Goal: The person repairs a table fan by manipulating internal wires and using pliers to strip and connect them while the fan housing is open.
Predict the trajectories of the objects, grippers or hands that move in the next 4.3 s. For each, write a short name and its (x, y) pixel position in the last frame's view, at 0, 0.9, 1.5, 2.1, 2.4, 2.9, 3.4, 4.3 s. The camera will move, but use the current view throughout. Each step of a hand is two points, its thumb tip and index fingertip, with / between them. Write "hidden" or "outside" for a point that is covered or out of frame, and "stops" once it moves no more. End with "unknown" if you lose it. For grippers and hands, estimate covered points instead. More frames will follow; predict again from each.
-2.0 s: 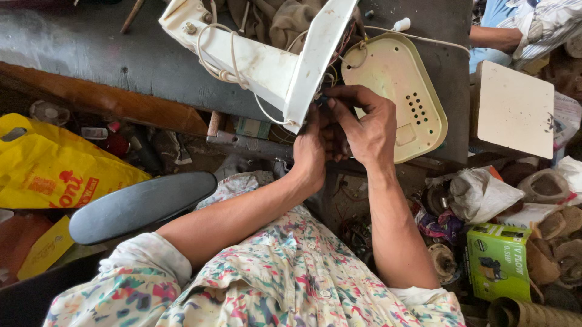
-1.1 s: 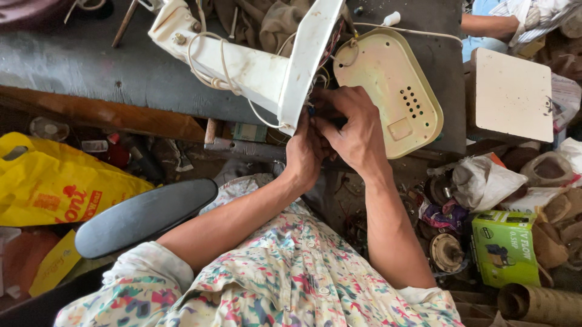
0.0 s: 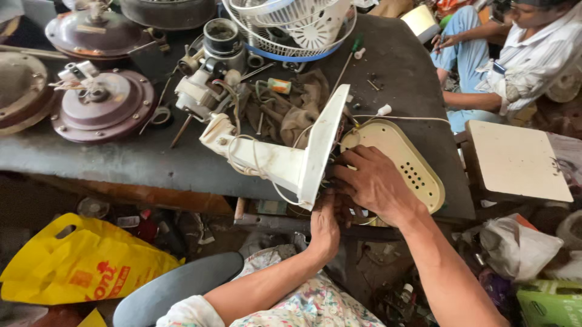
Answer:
thin fan wires with blue connectors: (327, 183) (323, 179) (321, 182) (323, 170) (324, 169) (323, 172) stops
left hand: (329, 192)/(347, 199) (325, 187)/(345, 192) (328, 188)/(344, 202) (324, 189)/(340, 199) (317, 186)/(335, 195) (317, 179)/(346, 186) (320, 178)/(336, 180) (319, 180)/(349, 183)
right hand: (344, 190)/(339, 175) (335, 181)/(330, 171) (331, 179)/(325, 171) (333, 189)/(330, 176) (331, 188)/(329, 176) (333, 179)/(336, 171) (330, 185)/(336, 178) (340, 181)/(340, 170)

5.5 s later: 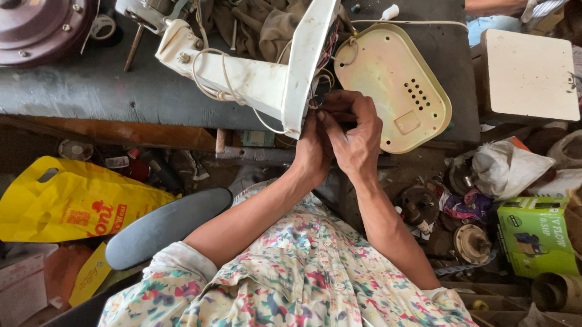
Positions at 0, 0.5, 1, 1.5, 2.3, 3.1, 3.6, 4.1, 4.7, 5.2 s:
thin fan wires with blue connectors: (316, 100) (317, 103) (322, 100) (318, 111) (319, 110) (338, 108) stops
left hand: (309, 111)/(332, 106) (308, 119)/(350, 128) (320, 145)/(338, 161) (313, 159)/(330, 176) (315, 161)/(331, 176) (328, 179)/(337, 194) (327, 173)/(342, 187) (325, 178)/(333, 180) (307, 188)/(321, 194) (276, 179)/(317, 189)
right hand: (323, 115)/(333, 98) (348, 129)/(352, 114) (350, 144)/(351, 134) (318, 122)/(323, 110) (318, 122)/(322, 114) (343, 317)/(329, 308) outside (318, 242)/(341, 224) (426, 177)/(432, 165) (379, 225)/(377, 217)

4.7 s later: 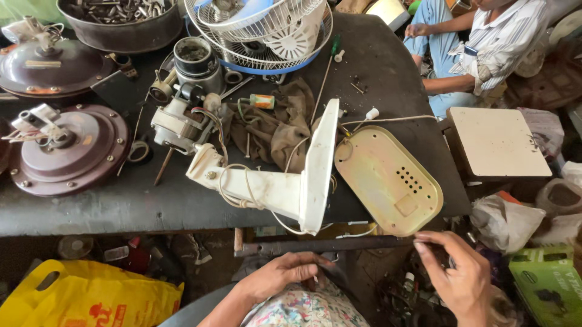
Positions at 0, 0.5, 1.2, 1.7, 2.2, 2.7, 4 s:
left hand: (316, 265)/(329, 266) (289, 266)/(325, 266) (299, 242)/(323, 267) (292, 238)/(317, 264) (321, 276)/(343, 269) (307, 291)/(328, 266) (250, 217)/(255, 239)
right hand: (420, 244)/(423, 232) (388, 289)/(385, 280) (338, 284)/(339, 267) (330, 280)/(330, 282) (398, 283)/(382, 269) (559, 278)/outside (430, 234)/(426, 219)

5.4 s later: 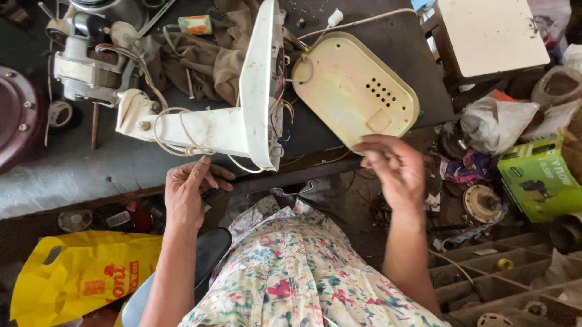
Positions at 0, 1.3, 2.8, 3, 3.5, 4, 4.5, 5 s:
right hand: (369, 151)/(366, 138) (297, 141)/(298, 125) (300, 122)/(301, 113) (298, 125)/(301, 115) (298, 129)/(301, 114) (295, 137)/(302, 124) (415, 2)/outside (406, 3)/outside

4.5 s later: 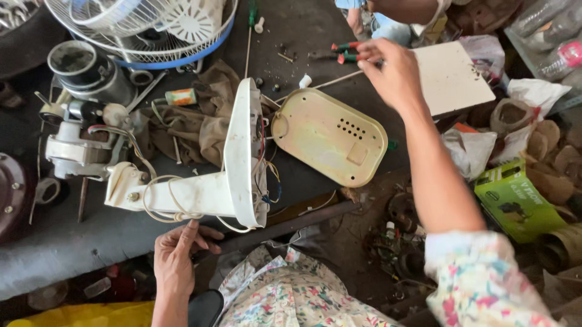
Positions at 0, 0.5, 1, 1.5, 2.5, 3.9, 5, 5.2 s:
red and green handled pliers: (344, 53) (343, 51) (386, 47) (372, 179) (290, 143) (273, 156) (276, 160) (274, 161)
thin fan wires with blue connectors: (275, 187) (275, 187) (275, 187) (275, 187) (265, 190) (262, 200) stops
left hand: (192, 222)/(203, 244) (189, 222)/(200, 244) (185, 215)/(195, 236) (180, 218)/(179, 204) (240, 218)/(190, 171) (240, 214)/(193, 175) (243, 215)/(197, 179) (243, 215)/(198, 179)
right hand: (361, 68)/(359, 53) (358, 64)/(346, 42) (395, 63)/(401, 37) (352, 208)/(353, 178) (271, 182)/(276, 170) (256, 192)/(260, 183) (255, 202)/(258, 188) (259, 204)/(257, 186)

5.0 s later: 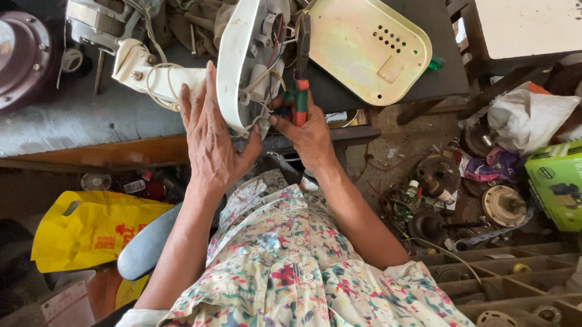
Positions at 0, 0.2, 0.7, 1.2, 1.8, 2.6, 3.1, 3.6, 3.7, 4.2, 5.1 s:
red and green handled pliers: (301, 77) (299, 78) (302, 81) (318, 80) (462, 51) (436, 51) (440, 39) (435, 38) (436, 38) (457, 31) (457, 31)
thin fan wires with blue connectors: (271, 105) (271, 108) (268, 107) (274, 106) (270, 106) (274, 106) (279, 103) (281, 105) (281, 103) (284, 102) (290, 105)
left hand: (254, 128)/(206, 69) (254, 128)/(207, 69) (269, 125)/(206, 69) (261, 118)/(202, 73) (258, 122)/(200, 73) (259, 125)/(205, 73) (262, 124)/(208, 75) (263, 127)/(211, 79) (264, 126)/(210, 78) (266, 128)/(209, 77) (267, 128)/(217, 79)
right hand: (271, 121)/(276, 105) (274, 123)/(275, 103) (273, 123)/(277, 103) (290, 111)/(291, 97) (427, 77)/(437, 68) (435, 70)/(449, 48) (443, 49)/(451, 31) (445, 45)/(450, 26) (449, 46)/(454, 26) (388, 86)/(385, 82) (296, 113)/(304, 101)

